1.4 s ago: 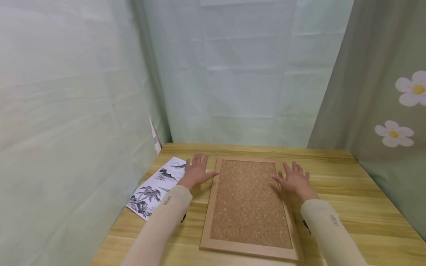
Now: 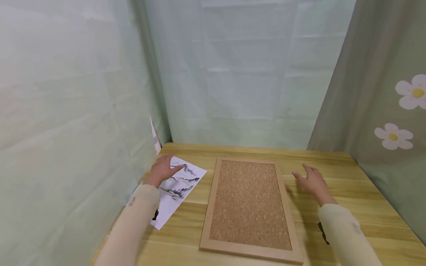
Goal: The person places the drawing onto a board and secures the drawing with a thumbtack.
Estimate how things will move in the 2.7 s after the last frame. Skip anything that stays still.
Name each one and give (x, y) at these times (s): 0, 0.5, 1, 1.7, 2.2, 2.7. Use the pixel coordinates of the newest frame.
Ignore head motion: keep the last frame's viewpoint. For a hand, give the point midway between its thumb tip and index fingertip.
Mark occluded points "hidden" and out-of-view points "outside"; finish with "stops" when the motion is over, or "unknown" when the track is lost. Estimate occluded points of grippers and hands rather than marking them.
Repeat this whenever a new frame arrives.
left hand: (169, 161) (157, 161) (148, 166) (141, 174) (143, 178) unknown
right hand: (292, 169) (303, 173) (314, 180) (317, 184) (314, 187) unknown

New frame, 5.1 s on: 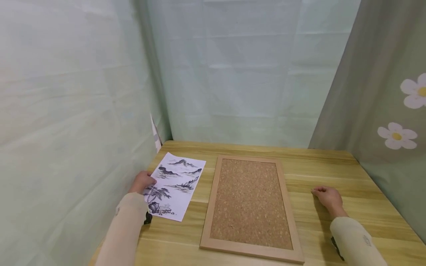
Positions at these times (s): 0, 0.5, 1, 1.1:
ink landscape drawing on white paper: (174, 184) (177, 167) (193, 146) hidden
left hand: (145, 181) (150, 159) (161, 144) unknown

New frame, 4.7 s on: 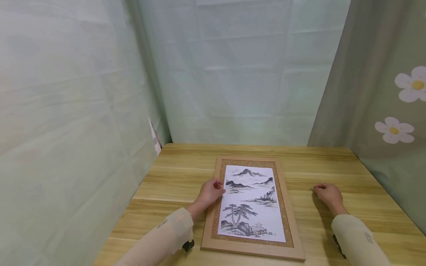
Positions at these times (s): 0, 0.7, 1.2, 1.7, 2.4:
small thumbtack: (311, 189) (309, 190) (304, 183) (293, 175) hidden
right hand: (309, 188) (306, 189) (300, 183) (288, 173) unknown

